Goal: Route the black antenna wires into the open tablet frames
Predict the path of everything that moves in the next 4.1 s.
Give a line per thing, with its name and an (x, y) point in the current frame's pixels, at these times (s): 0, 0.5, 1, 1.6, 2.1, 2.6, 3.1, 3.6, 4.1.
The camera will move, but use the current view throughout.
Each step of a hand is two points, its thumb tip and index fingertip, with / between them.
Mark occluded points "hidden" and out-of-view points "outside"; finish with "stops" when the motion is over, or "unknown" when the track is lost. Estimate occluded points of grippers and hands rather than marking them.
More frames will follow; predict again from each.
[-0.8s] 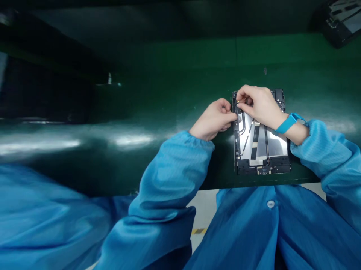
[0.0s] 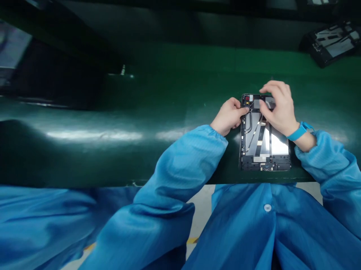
open tablet frame: (265, 133) (239, 133) (124, 105) (131, 117) (131, 117) (131, 117) (131, 117) (131, 117) hidden
open tablet frame: (333, 42) (333, 42) (333, 42) (302, 21) (266, 96) (264, 135) stops
thin black antenna wire: hidden hidden hidden hidden hidden hidden hidden (265, 105) (268, 118)
left hand: (247, 109)/(239, 106) (224, 116)/(223, 104) (198, 102)/(202, 93) (248, 113)/(250, 107) (227, 99)/(226, 98) (236, 111)/(238, 113) (240, 108)/(240, 112) (240, 110)/(238, 113) (243, 117)/(240, 110)
right hand: (261, 103)/(258, 94) (257, 134)/(264, 107) (334, 57)/(335, 57) (324, 34)/(324, 37) (294, 96)/(295, 92) (287, 109)/(287, 108) (260, 97)/(257, 98) (264, 108)/(259, 106) (266, 119)/(263, 120)

